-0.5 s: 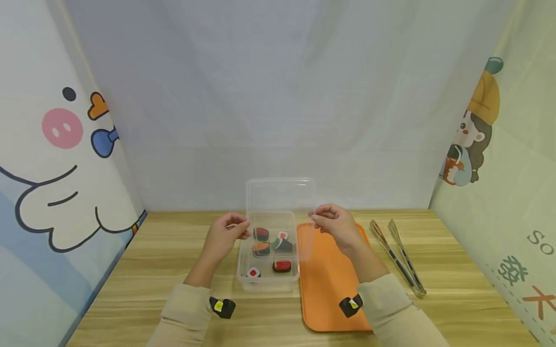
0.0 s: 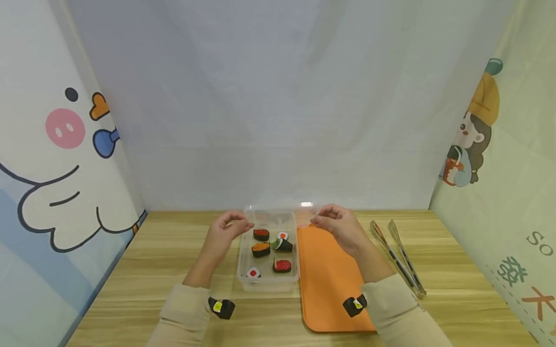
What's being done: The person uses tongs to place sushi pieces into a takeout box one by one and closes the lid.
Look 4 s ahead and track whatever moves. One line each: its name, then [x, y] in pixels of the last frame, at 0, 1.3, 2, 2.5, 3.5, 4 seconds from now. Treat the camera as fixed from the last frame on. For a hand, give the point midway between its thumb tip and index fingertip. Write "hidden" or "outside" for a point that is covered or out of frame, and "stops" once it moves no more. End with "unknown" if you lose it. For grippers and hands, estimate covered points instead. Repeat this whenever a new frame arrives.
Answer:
clear plastic lid: [282, 216] [270, 243] stops
left hand: [246, 217] [245, 237] [250, 243] [252, 243] [251, 232] [253, 230]
right hand: [310, 215] [287, 241] [285, 244] [286, 243] [287, 231] [287, 229]

